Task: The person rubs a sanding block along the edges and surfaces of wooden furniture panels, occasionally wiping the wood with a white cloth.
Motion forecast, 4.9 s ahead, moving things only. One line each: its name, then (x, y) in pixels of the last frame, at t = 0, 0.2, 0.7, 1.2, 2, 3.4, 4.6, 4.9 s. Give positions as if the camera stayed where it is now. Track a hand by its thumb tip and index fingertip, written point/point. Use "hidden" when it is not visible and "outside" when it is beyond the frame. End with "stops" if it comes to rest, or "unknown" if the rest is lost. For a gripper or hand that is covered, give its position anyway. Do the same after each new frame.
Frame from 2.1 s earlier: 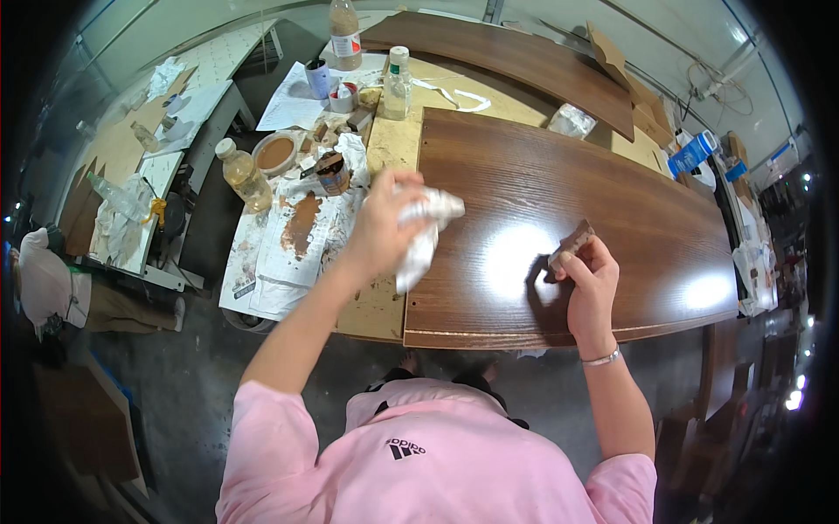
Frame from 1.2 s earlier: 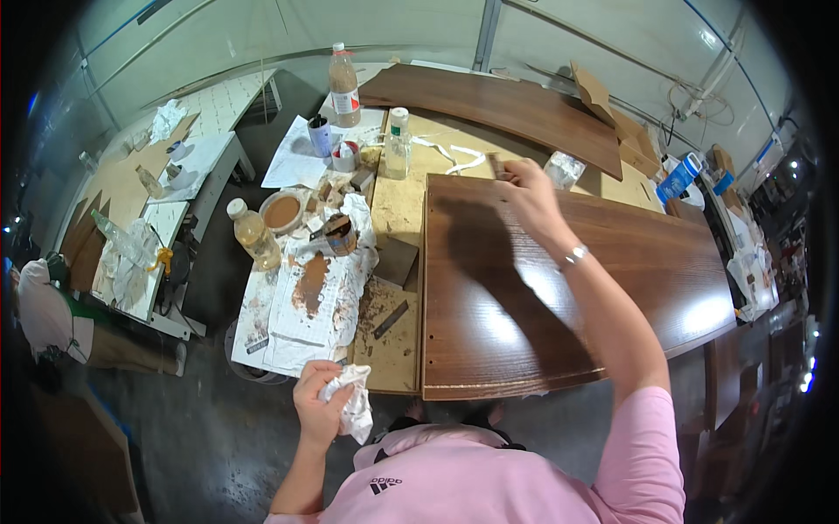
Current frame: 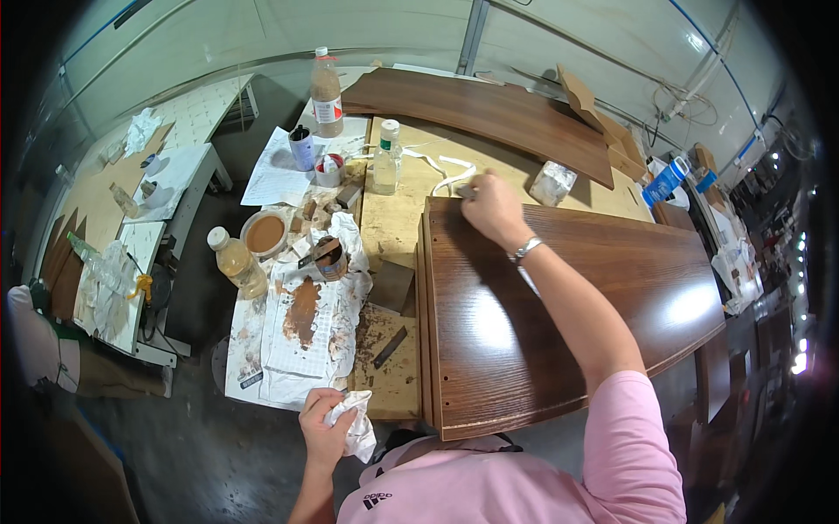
white cloth: (355, 423) (358, 419) (332, 407) (465, 330) (619, 235) (620, 234) (603, 228) (599, 223)
small sanding block: (465, 191) (476, 192) (583, 203) (599, 211) (671, 223) (690, 246) (718, 343) (706, 342)
left hand: (354, 413)/(344, 402) (356, 409)/(348, 398) (324, 394)/(318, 385) (471, 313)/(459, 302) (626, 231)/(624, 223) (622, 230)/(622, 220) (608, 216)/(606, 207) (605, 213)/(602, 203)
right hand: (470, 197)/(473, 197) (474, 195)/(482, 198) (576, 211)/(587, 215) (599, 216)/(602, 215) (670, 226)/(671, 229) (691, 248)/(689, 243) (716, 349)/(718, 340) (702, 343)/(709, 336)

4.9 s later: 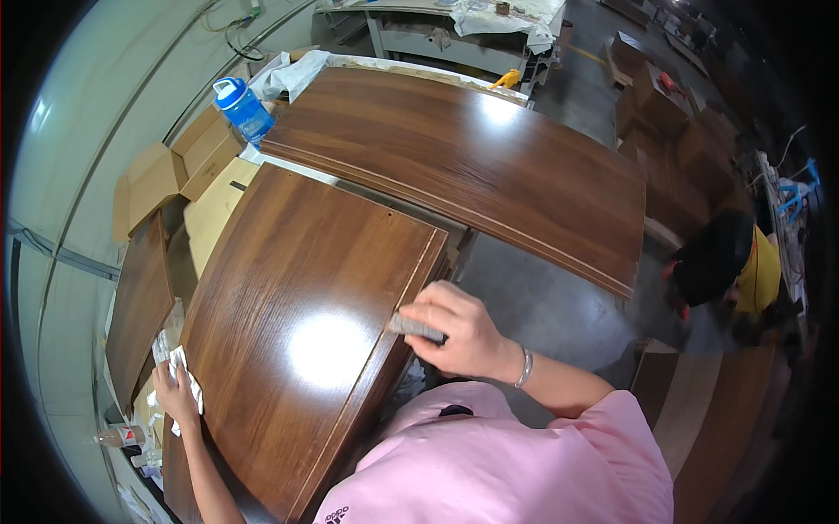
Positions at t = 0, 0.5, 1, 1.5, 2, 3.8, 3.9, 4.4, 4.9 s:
white cloth: (182, 385) (181, 384) (180, 379) (235, 350) (390, 305) (285, 285) stops
small sanding block: (416, 327) (466, 229) (387, 374) (479, 299) (573, 308) (540, 280) (547, 274) (551, 279) (609, 300)
left hand: (176, 368)/(168, 364) (175, 366)/(167, 362) (174, 366)/(166, 361) (243, 337)/(232, 313) (405, 336)/(403, 280) (279, 289)/(280, 258) stops
right hand: (413, 334)/(407, 316) (461, 236)/(465, 217) (390, 378)/(383, 366) (475, 317)/(488, 296) (566, 319)/(579, 306) (533, 283)/(548, 273) (539, 276)/(555, 266) (545, 281)/(559, 269) (602, 299)/(616, 295)

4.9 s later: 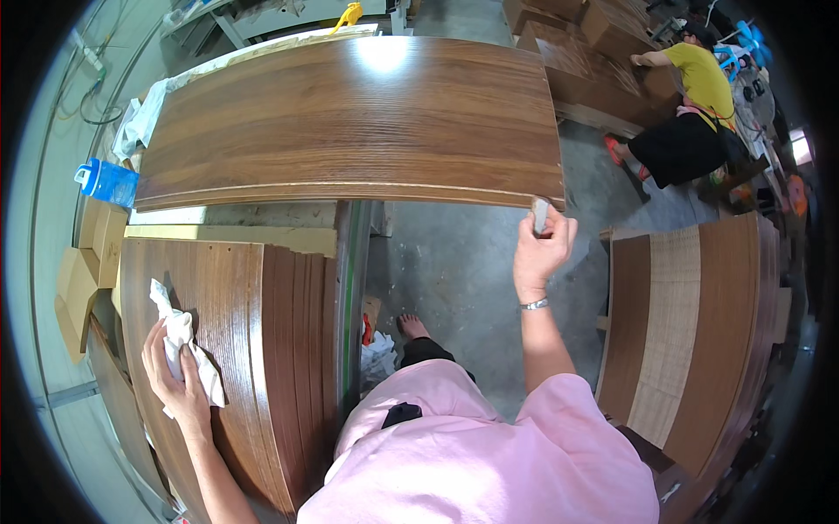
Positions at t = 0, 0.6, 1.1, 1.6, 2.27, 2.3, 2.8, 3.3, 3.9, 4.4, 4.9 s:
white cloth: (182, 346) hidden hidden (179, 342) (250, 259) (257, 266) (244, 276) (244, 265) (260, 281) (507, 193) (542, 221)
small sanding block: (540, 216) (488, 225) (487, 222) (477, 230) (469, 239) (472, 240) (476, 261) (501, 321) (526, 230) (478, 108) (479, 114)
right hand: (531, 218)/(547, 209) (480, 228)/(495, 213) (478, 225)/(493, 209) (470, 234)/(483, 219) (464, 247)/(474, 228) (465, 248)/(475, 229) (472, 268)/(479, 253) (494, 327)/(503, 315) (523, 239)/(527, 225) (471, 101)/(469, 100) (477, 110)/(467, 103)

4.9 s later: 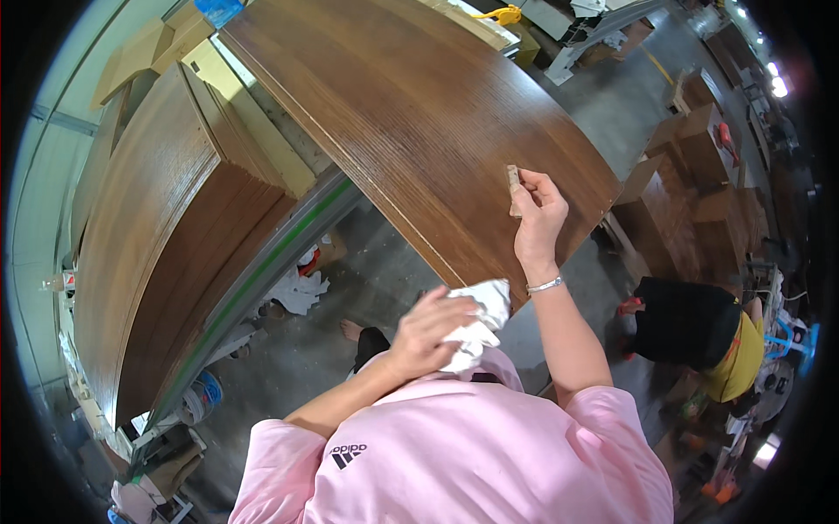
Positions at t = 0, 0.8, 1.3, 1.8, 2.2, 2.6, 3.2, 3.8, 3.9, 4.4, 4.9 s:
white cloth: (472, 322) (441, 289) (392, 218) (397, 210) (394, 217) (412, 249) (373, 253) (422, 232) (474, 305) (430, 279) (223, 159)
left hand: (455, 337)/(475, 317) (454, 290)/(469, 278) (411, 212)/(401, 190) (422, 225)/(413, 193) (422, 228)/(415, 195) (428, 261)/(439, 240) (393, 273)/(405, 256) (420, 250)/(434, 225) (466, 308)/(488, 293) (425, 294)/(438, 273) (244, 172)/(218, 142)
right hand: (515, 186)/(513, 173) (516, 178)/(514, 168) (515, 173)/(513, 167) (512, 173)/(512, 169) (504, 170)/(505, 181) (501, 178)/(503, 174) (501, 178)/(503, 174) (517, 172)/(516, 169) (515, 175)/(513, 168) (517, 177)/(516, 171) (525, 167)/(522, 166)

